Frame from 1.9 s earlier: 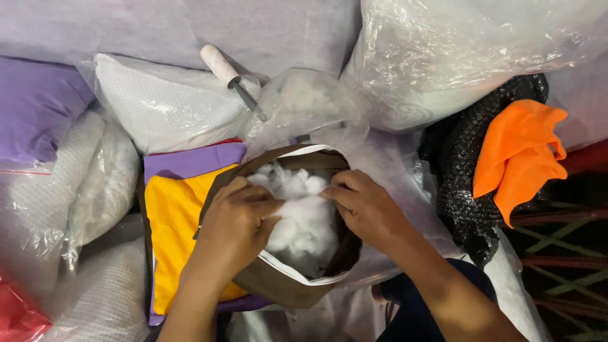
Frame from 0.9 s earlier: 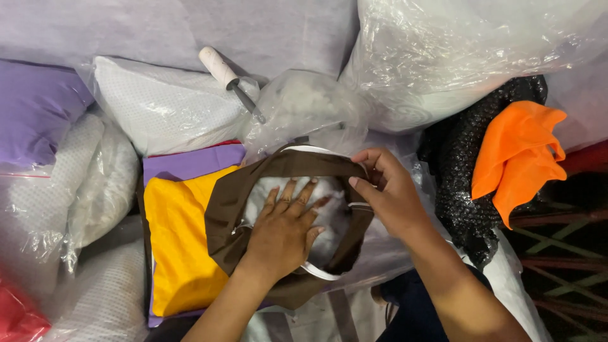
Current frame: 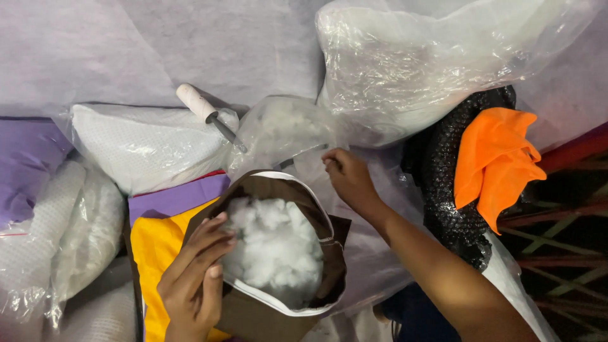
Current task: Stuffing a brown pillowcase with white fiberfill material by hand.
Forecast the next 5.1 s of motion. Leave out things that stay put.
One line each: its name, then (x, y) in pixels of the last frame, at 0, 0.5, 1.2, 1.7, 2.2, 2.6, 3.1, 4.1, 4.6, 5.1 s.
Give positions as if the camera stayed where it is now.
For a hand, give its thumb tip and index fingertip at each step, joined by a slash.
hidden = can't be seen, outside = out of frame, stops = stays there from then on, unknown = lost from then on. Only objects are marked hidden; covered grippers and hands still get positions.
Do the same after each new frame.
brown zippered pillowcase: (268, 256) (265, 252) (266, 246) (262, 251) (250, 270) stops
white fiberfill clump: hidden hidden hidden (289, 135) (313, 156) (326, 192) (260, 234) (250, 222) (256, 235) (252, 235)
left hand: (224, 263)/(237, 248) (244, 281)/(241, 278) (255, 282)/(260, 266) (242, 273)/(251, 263) (228, 264)/(225, 235) (255, 251)/(231, 209) (244, 251)/(236, 237) (193, 237)/(186, 215) (250, 266)/(247, 217) (229, 249)/(230, 225)
right hand: (330, 165)/(324, 162) (273, 165)/(277, 146) (266, 155)/(264, 138) (297, 127)/(297, 121) (324, 149)/(322, 141) (317, 155)/(321, 136) (278, 215)/(280, 204) (316, 215)/(309, 207) (271, 243)/(266, 205) (274, 243)/(266, 228)

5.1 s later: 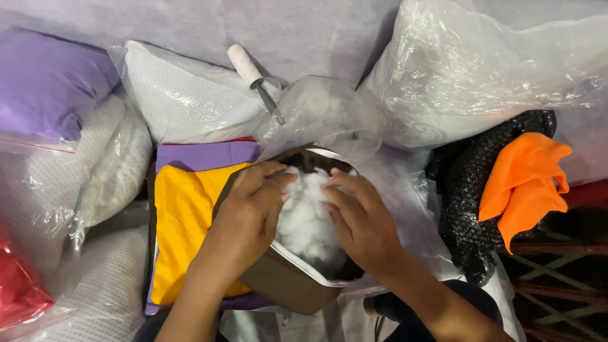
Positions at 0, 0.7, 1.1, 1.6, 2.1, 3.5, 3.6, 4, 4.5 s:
brown zippered pillowcase: (295, 230) (300, 236) (310, 232) (312, 211) (308, 216) (301, 239) (295, 241) stops
white fiberfill clump: hidden hidden hidden hidden hidden (381, 148) (385, 150) (320, 209) (301, 216)
left hand: (287, 203)/(292, 180) (330, 232)/(341, 185) (332, 241)/(345, 201) (318, 215)/(320, 193) (308, 213)/(314, 194) (301, 211)/(297, 169) (315, 223)/(286, 156) (308, 232)/(313, 191) (314, 236)/(291, 191)
right hand: (324, 208)/(321, 192) (350, 231)/(339, 222) (379, 170)/(373, 161) (303, 137)/(311, 121) (330, 117)/(331, 120) (394, 154)/(391, 137) (395, 164)/(402, 137) (330, 214)/(320, 190) (331, 232)/(314, 187)

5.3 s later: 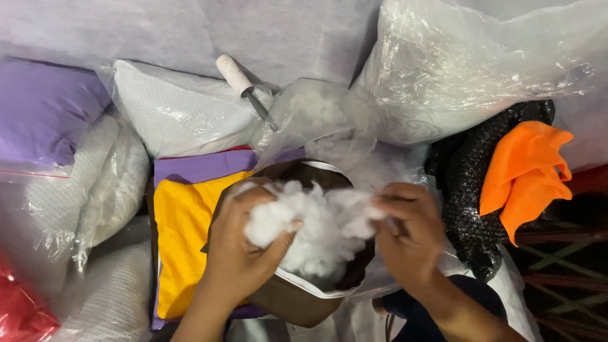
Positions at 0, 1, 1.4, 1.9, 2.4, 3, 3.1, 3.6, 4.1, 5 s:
brown zippered pillowcase: (290, 243) (300, 236) (299, 222) (295, 248) stops
white fiberfill clump: (306, 215) (300, 217) (311, 211) (309, 212) (284, 204) (300, 211) (314, 230) (321, 222) (310, 217) (325, 203)
left hand: (294, 229)/(272, 198) (311, 232)/(321, 209) (301, 225)/(308, 186) (301, 239)/(312, 180) (287, 217)/(271, 177) (297, 226)/(297, 180) (303, 234)/(319, 201) (306, 233)/(305, 201) (282, 238)/(291, 200) (272, 215)/(276, 196)
right hand: (376, 217)/(375, 204) (380, 216)/(381, 214) (369, 194)/(380, 194) (328, 234)/(337, 190) (332, 224)/(331, 217) (331, 246)/(334, 213) (322, 249)/(326, 222) (362, 214)/(355, 216) (339, 205)/(339, 203) (378, 197)/(387, 198)

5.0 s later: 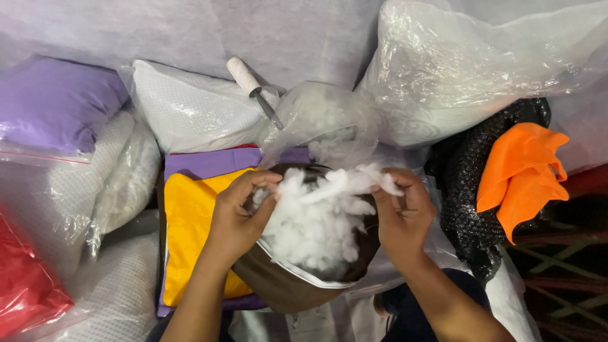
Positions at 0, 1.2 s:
white fiberfill clump: (325, 187) (300, 219)
left hand: (276, 199)/(280, 180) (292, 220)/(290, 215)
right hand: (373, 183)/(382, 183) (321, 215)/(307, 212)

